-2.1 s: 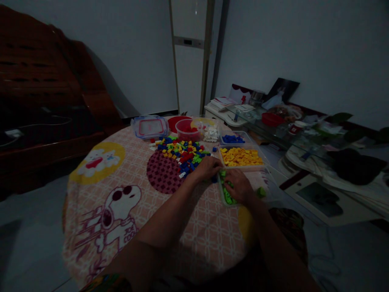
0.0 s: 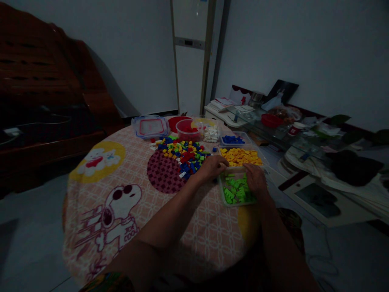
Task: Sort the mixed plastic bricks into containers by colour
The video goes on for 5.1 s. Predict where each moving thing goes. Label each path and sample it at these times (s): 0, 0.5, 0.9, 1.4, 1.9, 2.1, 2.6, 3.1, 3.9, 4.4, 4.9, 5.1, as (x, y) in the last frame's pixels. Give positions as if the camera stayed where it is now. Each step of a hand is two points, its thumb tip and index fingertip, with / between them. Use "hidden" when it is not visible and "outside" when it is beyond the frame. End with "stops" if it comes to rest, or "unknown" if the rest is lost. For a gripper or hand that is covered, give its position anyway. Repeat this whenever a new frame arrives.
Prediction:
green brick: hidden hidden (209, 157) (231, 173) hidden hidden hidden hidden hidden hidden hidden hidden
green brick: hidden hidden hidden hidden hidden hidden (205, 153) (234, 174) hidden hidden hidden hidden
green brick: hidden hidden hidden hidden hidden hidden hidden hidden hidden hidden (216, 162) (225, 169)
left hand: (226, 170)/(229, 168) (202, 160)/(205, 156) (210, 158)/(211, 155) (231, 175)/(234, 173) (200, 158)/(202, 154) (197, 159)/(200, 155) (206, 156)/(208, 151) (231, 174)/(236, 172) (199, 161)/(203, 159) (200, 163)/(202, 160) (214, 163)/(218, 162) (223, 169)/(227, 167)

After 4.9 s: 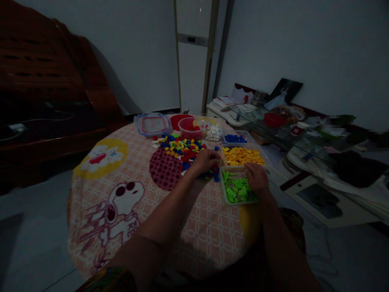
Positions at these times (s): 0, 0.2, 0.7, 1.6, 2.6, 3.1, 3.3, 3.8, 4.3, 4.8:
green brick: (218, 161) (227, 168) hidden hidden hidden hidden hidden hidden hidden hidden
left hand: (216, 162)/(219, 161) (225, 168)/(229, 166) (207, 162)/(211, 161) (214, 160)/(215, 162) (203, 167)/(208, 167) (204, 169)/(208, 169) (206, 167)/(207, 167) (217, 164)/(217, 165) (214, 160)/(219, 159) (208, 169)/(212, 168)

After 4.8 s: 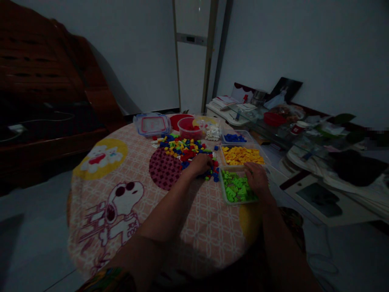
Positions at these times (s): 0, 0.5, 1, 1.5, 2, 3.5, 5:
left hand: (208, 168)/(212, 168) (216, 163)/(219, 161) (222, 164)/(226, 163) (207, 161)/(211, 161) (208, 166)/(211, 164) (206, 156)/(210, 156) (207, 160)/(210, 161)

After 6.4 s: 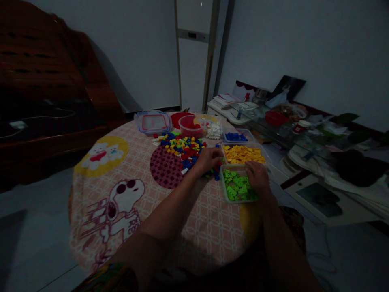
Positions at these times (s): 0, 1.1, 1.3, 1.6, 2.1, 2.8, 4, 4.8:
left hand: (219, 159)/(222, 158) (207, 161)/(210, 162) (210, 161)/(211, 161) (213, 158)/(216, 156) (222, 160)/(227, 159) (212, 159)/(217, 160) (209, 166)/(215, 169) (212, 165)/(214, 164)

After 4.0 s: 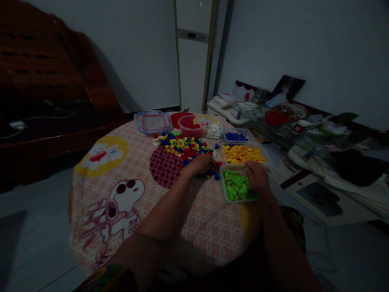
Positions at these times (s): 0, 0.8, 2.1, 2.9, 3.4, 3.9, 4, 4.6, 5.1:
green brick: hidden hidden hidden hidden hidden hidden hidden (198, 157) (224, 165)
left hand: (208, 166)/(215, 169) (212, 165)/(214, 164) (202, 166)/(207, 166) (221, 164)/(222, 165) (200, 162)/(204, 161) (201, 161)/(207, 161) (198, 161)/(203, 160) (195, 165)/(198, 165) (222, 167)/(222, 168)

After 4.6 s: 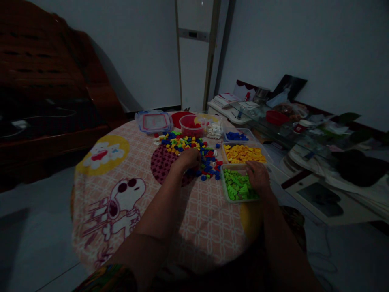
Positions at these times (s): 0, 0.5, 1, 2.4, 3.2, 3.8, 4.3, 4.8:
green brick: (199, 157) (224, 165) hidden hidden hidden hidden hidden hidden
left hand: (196, 164)/(199, 164) (223, 166)/(223, 167) (204, 162)/(207, 162) (224, 168)/(228, 167) (208, 178)/(211, 175) (222, 163)/(223, 164) (234, 167)/(237, 164) (186, 155)/(189, 154)

